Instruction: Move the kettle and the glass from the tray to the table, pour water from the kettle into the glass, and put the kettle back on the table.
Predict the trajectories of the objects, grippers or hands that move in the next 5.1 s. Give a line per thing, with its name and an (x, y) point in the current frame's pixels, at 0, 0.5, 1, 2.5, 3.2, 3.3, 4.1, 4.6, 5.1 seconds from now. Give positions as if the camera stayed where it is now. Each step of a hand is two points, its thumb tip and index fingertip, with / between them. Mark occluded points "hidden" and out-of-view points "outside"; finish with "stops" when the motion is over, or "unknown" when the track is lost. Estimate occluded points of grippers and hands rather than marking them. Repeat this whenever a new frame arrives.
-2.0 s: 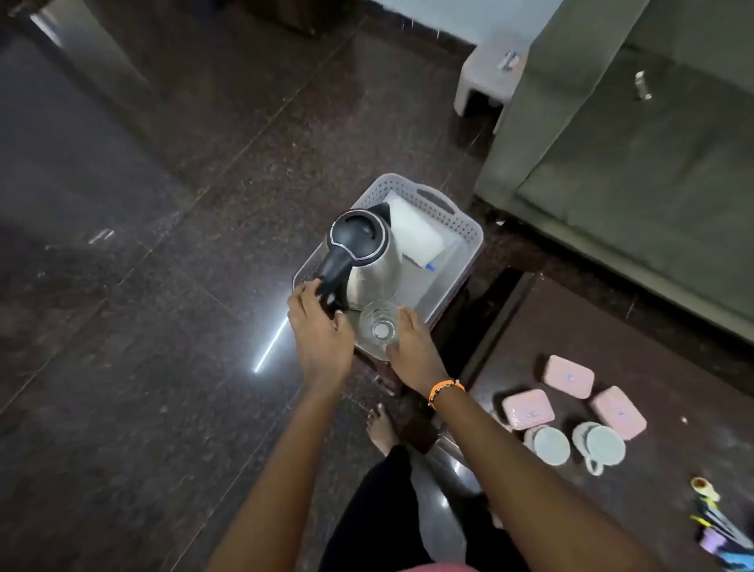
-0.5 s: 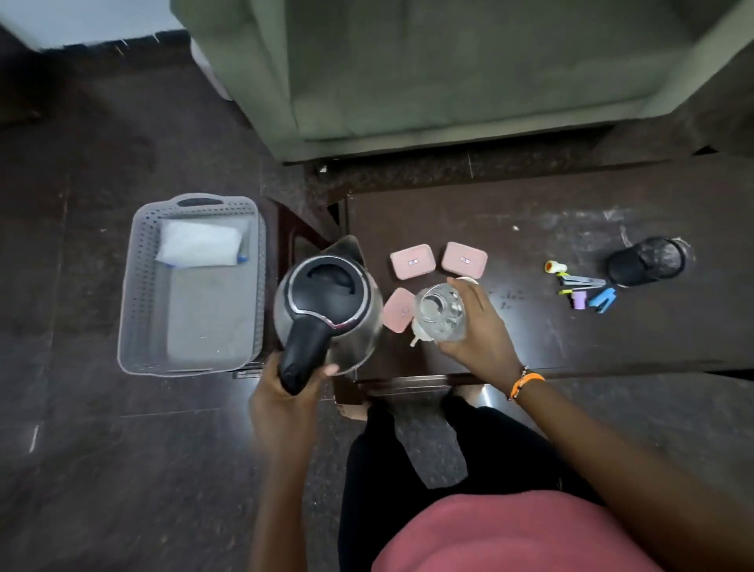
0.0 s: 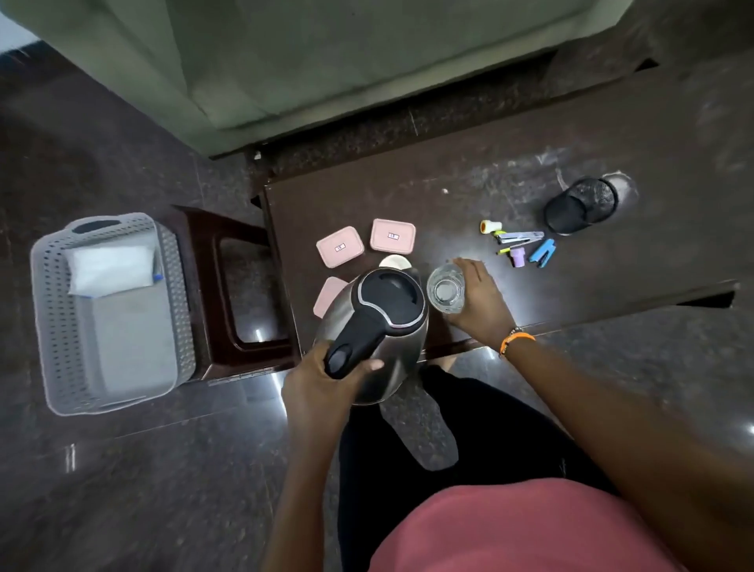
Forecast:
steel kettle with black handle: (375, 328) (391, 327) (407, 328) (434, 333) stops
left hand: (379, 356)/(351, 355) (397, 360)/(372, 356) (409, 361)/(398, 351) (442, 338)/(432, 352) (442, 339)/(431, 352) (443, 338)/(431, 352) (445, 333)/(435, 348) (445, 336)/(438, 350) (445, 336)/(437, 354)
right hand: (444, 312)/(453, 262) (445, 302)/(452, 257) (455, 310)/(462, 264) (466, 302)/(465, 262) stops

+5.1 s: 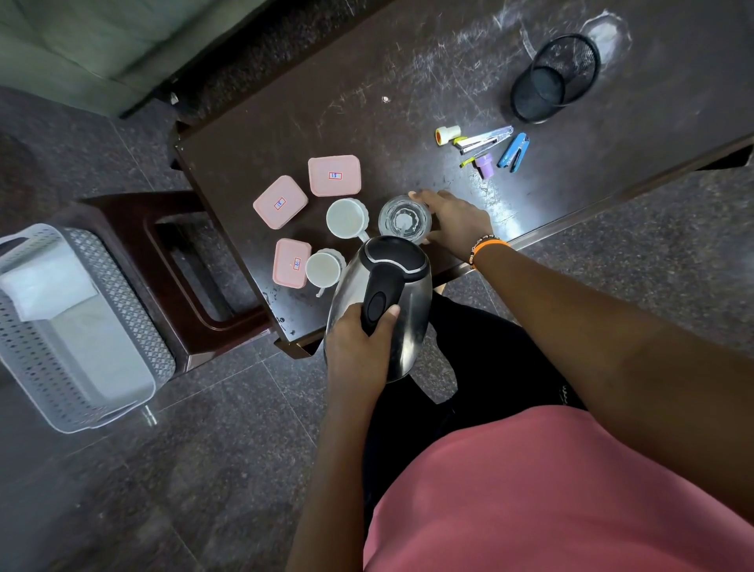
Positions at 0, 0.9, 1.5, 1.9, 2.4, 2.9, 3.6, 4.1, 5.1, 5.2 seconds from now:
left hand: (392, 302)/(385, 327) (391, 298)/(384, 322) (393, 296)/(386, 323) (398, 296)/(391, 320) (395, 292)/(390, 313) (387, 292)/(383, 315) (384, 290)/(379, 302) (386, 287)/(381, 305) stops
right hand: (424, 238)/(414, 194) (424, 237)/(416, 195) (424, 234)/(414, 194) (424, 237)/(414, 195) (422, 236)/(414, 194) (420, 236)/(415, 196) (418, 226)/(415, 196) stops

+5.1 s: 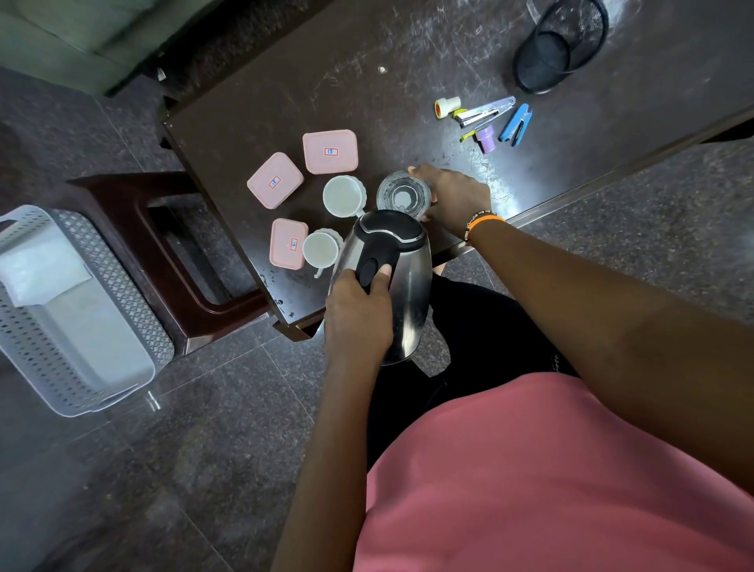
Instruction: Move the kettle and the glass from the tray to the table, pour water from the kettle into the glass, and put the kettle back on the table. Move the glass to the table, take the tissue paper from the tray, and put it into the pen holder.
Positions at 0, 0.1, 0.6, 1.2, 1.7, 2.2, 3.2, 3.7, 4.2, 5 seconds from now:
steel kettle with black handle: (381, 280) (380, 279) (381, 280) (384, 272) (360, 263) (204, 331) (71, 329) (78, 343) stops
clear drinking glass: (403, 196) (403, 196) (403, 195) (405, 193) (410, 195) (421, 190) (421, 190) (421, 190) (421, 190) (401, 169)
left hand: (382, 260)/(377, 279) (382, 259)/(377, 278) (383, 259)/(378, 280) (370, 274)/(369, 282) (331, 321)/(311, 317) (87, 469)/(79, 470) (7, 413)/outside (9, 419)/outside (243, 308)/(247, 298) (352, 187)/(359, 179)
right hand: (417, 204)/(416, 172) (417, 202)/(416, 172) (418, 202)/(415, 171) (419, 207)/(412, 170) (403, 215)/(398, 189) (161, 295)/(157, 305) (109, 300)/(104, 290) (119, 299)/(114, 294) (300, 256)/(292, 245) (403, 196)/(392, 138)

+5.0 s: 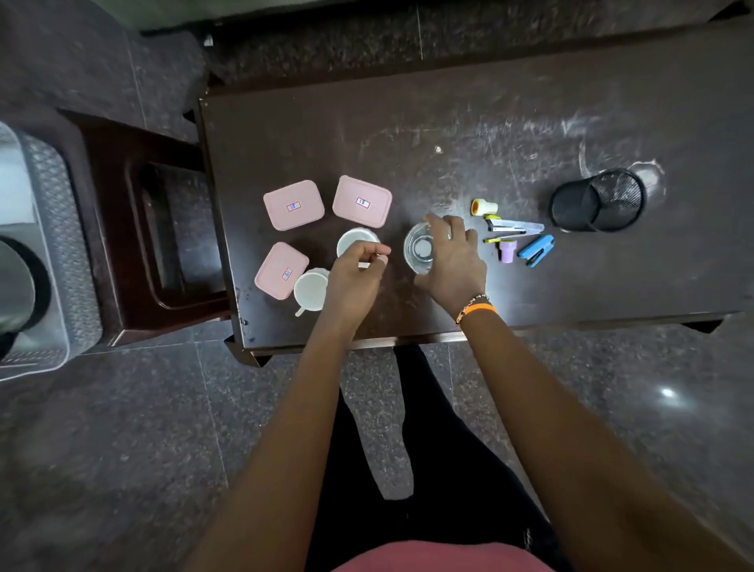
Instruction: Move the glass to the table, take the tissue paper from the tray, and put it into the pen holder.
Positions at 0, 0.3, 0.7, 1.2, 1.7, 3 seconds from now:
clear drinking glass: (425, 248) (435, 176) (435, 160) stops
clear zip bag with blue seal: (14, 183) (14, 183) (14, 183) (14, 183) (1, 180) (225, 237)
left hand: (380, 256)/(390, 250) (377, 227)/(386, 222) (359, 231)/(365, 221) (146, 300)/(138, 286) outside (210, 283)/(205, 291)
right hand: (420, 276)/(430, 219) (429, 205)/(444, 143) (423, 189)/(444, 127) (173, 278)/(166, 271) (23, 250)/(25, 231) (250, 303)/(230, 278)

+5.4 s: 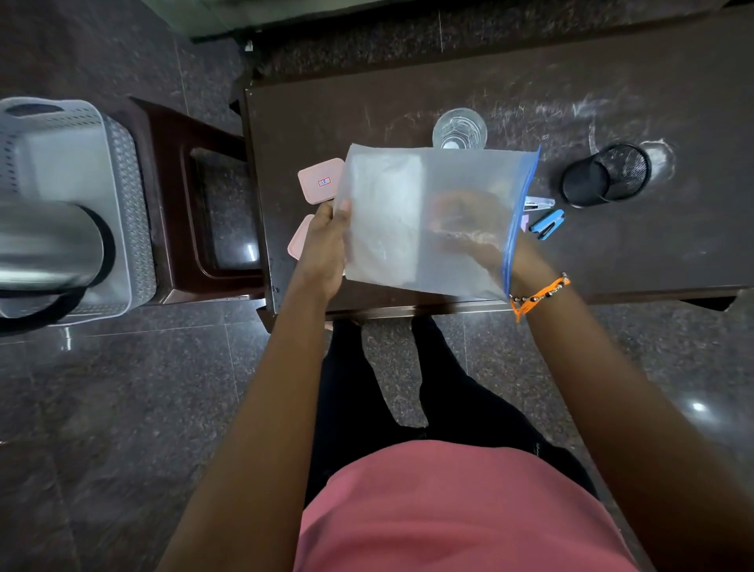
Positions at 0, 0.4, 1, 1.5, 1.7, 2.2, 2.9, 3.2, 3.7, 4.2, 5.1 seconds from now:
clear zip bag with blue seal: (434, 221) (443, 229) (385, 225) (420, 208) (431, 216) (466, 234) (478, 270) (488, 258) (479, 216) (469, 263) (469, 244)
folded white tissue paper: hidden (406, 228) (499, 170) (439, 205) (438, 226) (532, 183) (627, 168) (611, 172) (623, 169) stops
left hand: (347, 203)/(356, 198) (367, 213)/(368, 206) (317, 236)/(308, 238) (369, 211)/(394, 199) (412, 197)/(420, 207) (463, 208)/(456, 205) (460, 246)/(446, 188) (462, 244)/(465, 219) (468, 242)/(463, 217) (425, 260)/(447, 218) (502, 236)/(500, 231)

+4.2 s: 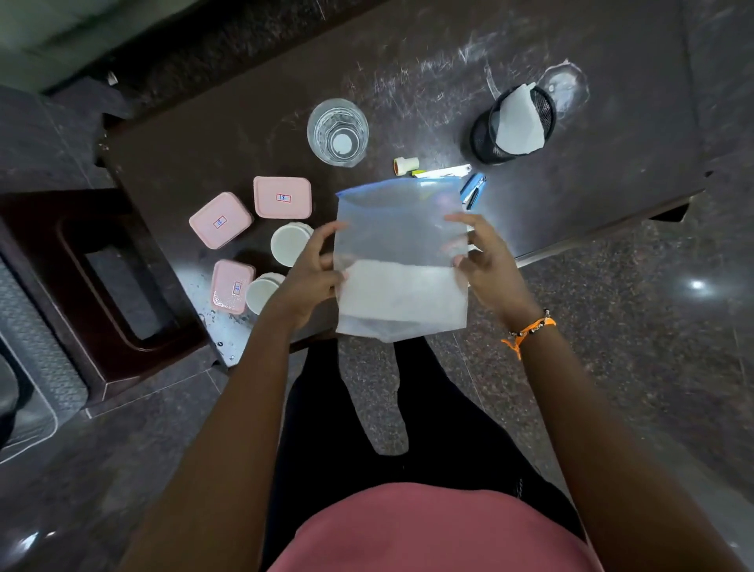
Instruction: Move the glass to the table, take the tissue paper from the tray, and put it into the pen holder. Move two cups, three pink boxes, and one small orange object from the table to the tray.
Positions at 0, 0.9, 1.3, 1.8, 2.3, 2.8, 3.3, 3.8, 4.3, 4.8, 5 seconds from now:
clear zip bag with blue seal: (401, 259) (396, 237) stops
folded white tissue paper: (520, 120) (520, 120) (506, 113) (505, 119) (397, 109) (388, 106) (384, 107) (385, 113) stops
black mesh pen holder: (512, 125) (512, 125) (512, 125) (507, 122) (405, 108) (398, 103) (398, 107) stops
white cup with handle: (292, 244) (292, 244) (292, 244) (292, 244) (292, 244) (292, 244) (292, 244) (296, 242) (307, 234) stops
left hand: (342, 283)/(349, 231) (413, 233)/(412, 225) (447, 197)/(457, 195) (425, 192)/(433, 188) (350, 192)/(335, 161) (341, 193)/(325, 158) (320, 245)/(316, 222) (261, 329)/(265, 321) (257, 333)/(265, 320) stops
right hand: (461, 263)/(446, 217) (527, 148)/(544, 122) (522, 131)/(514, 111) (491, 149)/(532, 83) (398, 140)/(405, 62) (390, 138)/(392, 62) (381, 145)/(390, 75) (292, 279)/(291, 269) (304, 272)/(313, 288) (299, 265)/(305, 275) (298, 270)/(307, 280)

